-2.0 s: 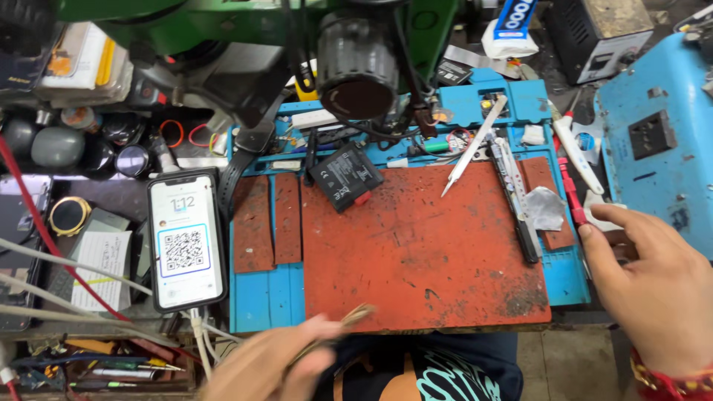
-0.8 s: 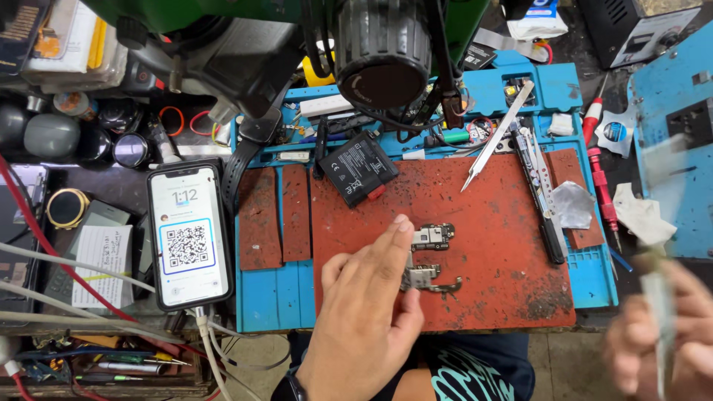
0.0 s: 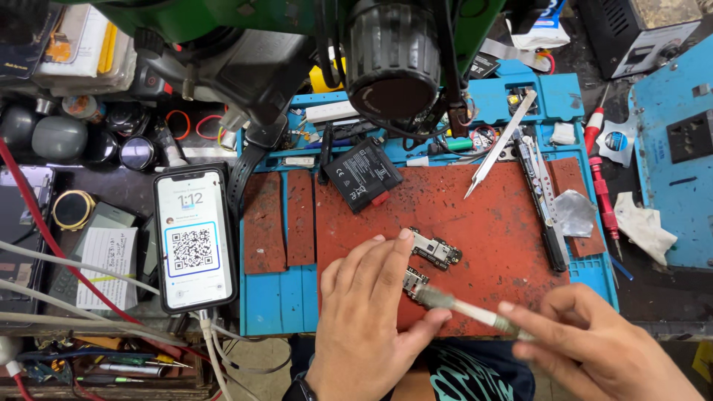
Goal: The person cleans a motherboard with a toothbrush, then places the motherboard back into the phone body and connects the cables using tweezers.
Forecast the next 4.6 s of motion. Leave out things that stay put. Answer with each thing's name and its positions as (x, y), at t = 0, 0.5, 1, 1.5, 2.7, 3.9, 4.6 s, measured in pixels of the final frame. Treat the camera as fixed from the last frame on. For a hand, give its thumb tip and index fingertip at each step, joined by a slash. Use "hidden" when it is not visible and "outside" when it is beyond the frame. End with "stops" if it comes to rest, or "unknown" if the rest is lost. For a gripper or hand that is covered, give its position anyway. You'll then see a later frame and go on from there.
phone motherboard: (423, 256) (417, 263) (422, 259) (418, 257) (416, 256) (403, 257) (403, 257)
white toothbrush: (485, 316) (484, 272) (470, 281) (474, 284) (463, 273) (485, 278) (485, 278)
black smartphone with QR lock screen: (195, 239) (195, 239) (195, 239) (195, 239) (195, 239) (177, 203) (166, 213)
left hand: (441, 316)/(403, 231) (440, 315)/(398, 233) (439, 315)/(398, 232) (434, 316)/(393, 234) (431, 309)/(389, 231) (197, 210)/(132, 163) (203, 200)/(103, 147)
right hand: (531, 359)/(510, 309) (519, 313)/(499, 268) (505, 331)/(490, 285) (505, 332)/(488, 286) (502, 318)/(481, 276) (513, 313)/(494, 277) (512, 312)/(493, 275)

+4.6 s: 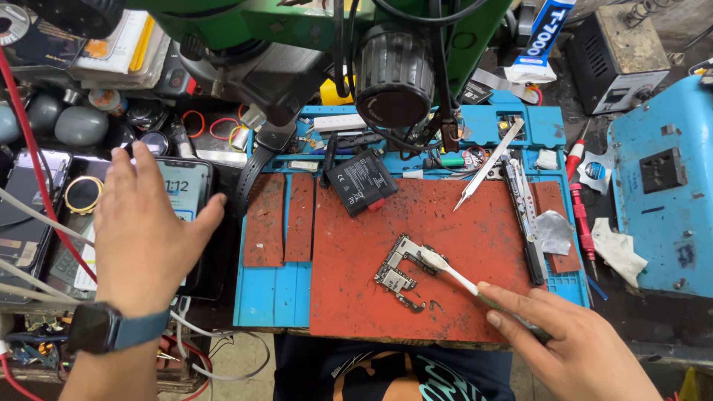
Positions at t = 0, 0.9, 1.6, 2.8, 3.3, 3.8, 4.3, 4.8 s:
phone motherboard: (399, 265) (399, 265) (399, 265) (433, 281) (438, 274) stops
white toothbrush: (477, 292) (474, 293) (497, 308) (475, 293) (461, 327) (471, 343) (456, 322) (464, 330)
black smartphone with QR lock screen: (184, 206) (159, 202) (162, 224) stops
left hand: (218, 198)/(135, 141) (197, 222)/(131, 159) (299, 288)/(268, 234) (433, 315)/(414, 235) (436, 315)/(411, 238) (433, 319)/(403, 235) stops
right hand: (501, 325)/(485, 290) (495, 326)/(483, 290) (512, 340)/(499, 295) (492, 336)/(483, 286) (509, 396)/(490, 345) outside/(481, 345) (497, 385)/(481, 331) (496, 386)/(476, 334)

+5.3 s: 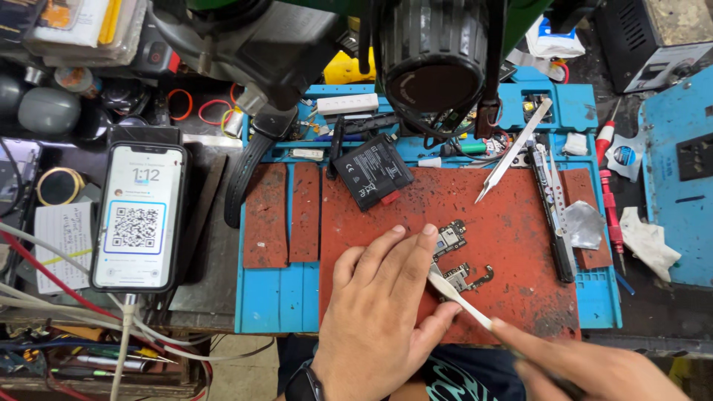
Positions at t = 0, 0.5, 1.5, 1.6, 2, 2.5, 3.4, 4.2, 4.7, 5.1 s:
phone motherboard: (448, 256) (440, 260) (423, 253) (425, 254) (425, 254) (424, 257) (431, 259) (392, 270) stops
white toothbrush: (485, 321) (524, 307) (486, 293) (469, 287) (481, 292) (466, 285) (508, 296) (495, 258) (499, 240) (494, 242)
left hand: (454, 308)/(425, 227) (422, 299)/(422, 228) (445, 298)/(401, 216) (446, 299)/(400, 215) (443, 298)/(402, 219) (442, 297)/(403, 220) (455, 332)/(408, 227) (339, 305)/(314, 243) outside/(79, 376) outside
right hand: (521, 374)/(495, 321) (553, 358)/(533, 305) (519, 344)/(490, 292) (515, 342)/(491, 295) (525, 342)/(496, 295) (519, 340)/(492, 297) (551, 347)/(529, 302) (518, 299)/(507, 260) (508, 272)/(492, 246) (504, 274)/(484, 255)

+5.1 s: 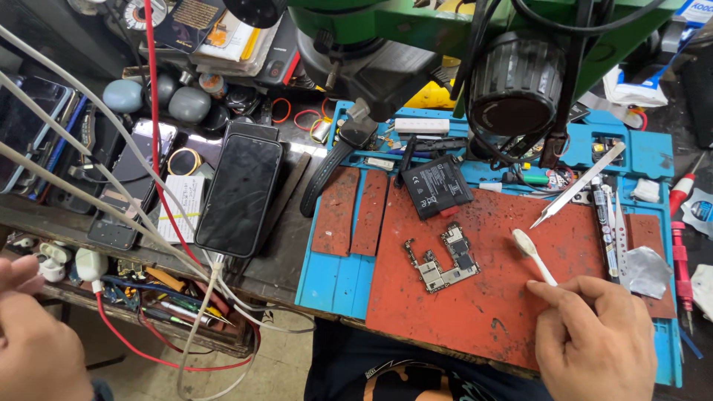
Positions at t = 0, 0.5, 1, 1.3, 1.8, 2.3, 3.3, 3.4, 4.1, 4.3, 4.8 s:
white toothbrush: (549, 278) (548, 276) (548, 275) (526, 290) (486, 274) (492, 270) stops
dark phone back cover: (135, 178) (135, 178) (135, 178) (135, 178) (135, 178) (135, 178) (135, 178) (135, 178) (123, 173) (124, 170) (118, 176)
left hand: (14, 305)/(25, 276) (44, 284)/(44, 270) (145, 301)/(124, 290) (404, 311)/(386, 268) (427, 312)/(422, 279) (422, 315)/(432, 290) (93, 235)/(88, 249) (90, 236)/(85, 248) (127, 213)/(94, 204) (130, 220)/(107, 200) (128, 227)/(94, 214)
right hand: (557, 312)/(537, 289) (555, 309)/(537, 290) (551, 302)/(547, 284) (537, 317)/(537, 294) (522, 313)/(493, 274) (531, 309)/(501, 274) (514, 295)/(498, 265) stops

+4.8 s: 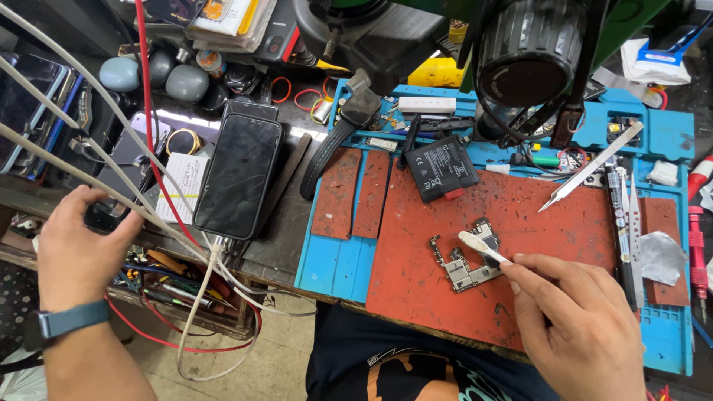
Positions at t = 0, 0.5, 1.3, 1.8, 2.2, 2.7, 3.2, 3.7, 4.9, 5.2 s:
phone motherboard: (471, 267) (471, 267) (471, 267) (471, 267) (471, 267) (471, 267) (471, 267) (471, 267) (487, 268) (490, 288)
white toothbrush: (501, 260) (503, 262) (500, 264) (500, 262) (500, 261) (505, 261) (512, 259) (567, 226) (544, 234) (545, 234)
open phone body: (109, 212) (109, 212) (109, 212) (109, 212) (109, 212) (109, 212) (109, 212) (135, 188) (51, 315) (176, 325)
dark phone back cover: (128, 165) (82, 217) outside (21, 259) (21, 127) (100, 134) (100, 147) stops
left hand: (136, 215)/(103, 201) (80, 195)/(72, 185) (19, 233)/(28, 226) outside/(0, 233) (11, 175)/(7, 161) (91, 183)/(86, 170) (119, 211)/(70, 207) (116, 221)/(66, 210) (46, 315)/(36, 305) (79, 322)/(62, 309)
right hand: (523, 289)/(510, 264) (521, 290)/(512, 265) (518, 290)/(513, 267) (521, 291)/(515, 268) (521, 290)/(518, 269) (523, 292)/(519, 271) (536, 291)/(524, 270) (529, 274)/(535, 249) (485, 292)/(488, 236) (510, 296)/(506, 260)

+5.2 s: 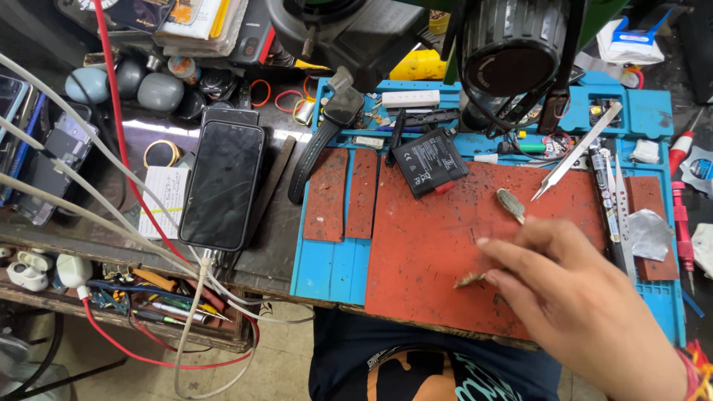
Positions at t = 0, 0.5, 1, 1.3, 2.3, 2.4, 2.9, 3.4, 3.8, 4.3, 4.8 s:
phone motherboard: (474, 278) (586, 217) (573, 324) (531, 339) (504, 318) (505, 318) (506, 320) (507, 324) (480, 325) (510, 324) (507, 313)
white toothbrush: (524, 222) (605, 219) (610, 250) stops
open phone body: (146, 346) (421, 339) (463, 303) (475, 302) (471, 305) (470, 306) (470, 305) (471, 296) (476, 300) (463, 299) (470, 298)
left hand: (58, 349)/(38, 338) (339, 319)/(330, 289) (426, 300)/(419, 274) (460, 342)/(453, 298) (473, 352)/(470, 289) (473, 353)/(469, 291) (471, 353)/(468, 293) (508, 362)/(511, 268) (516, 352)/(485, 259) (508, 364)/(524, 281) (505, 358)/(501, 273)
right hand: (495, 282)/(489, 246) (608, 246)/(620, 230) (590, 337)/(607, 306) (560, 358)/(578, 314) (525, 364)/(530, 319) (528, 363)/(534, 319) (529, 365)/(535, 319) (520, 372)/(525, 324) (532, 330)/(534, 292) (545, 334)/(544, 288) (532, 313)/(543, 279)

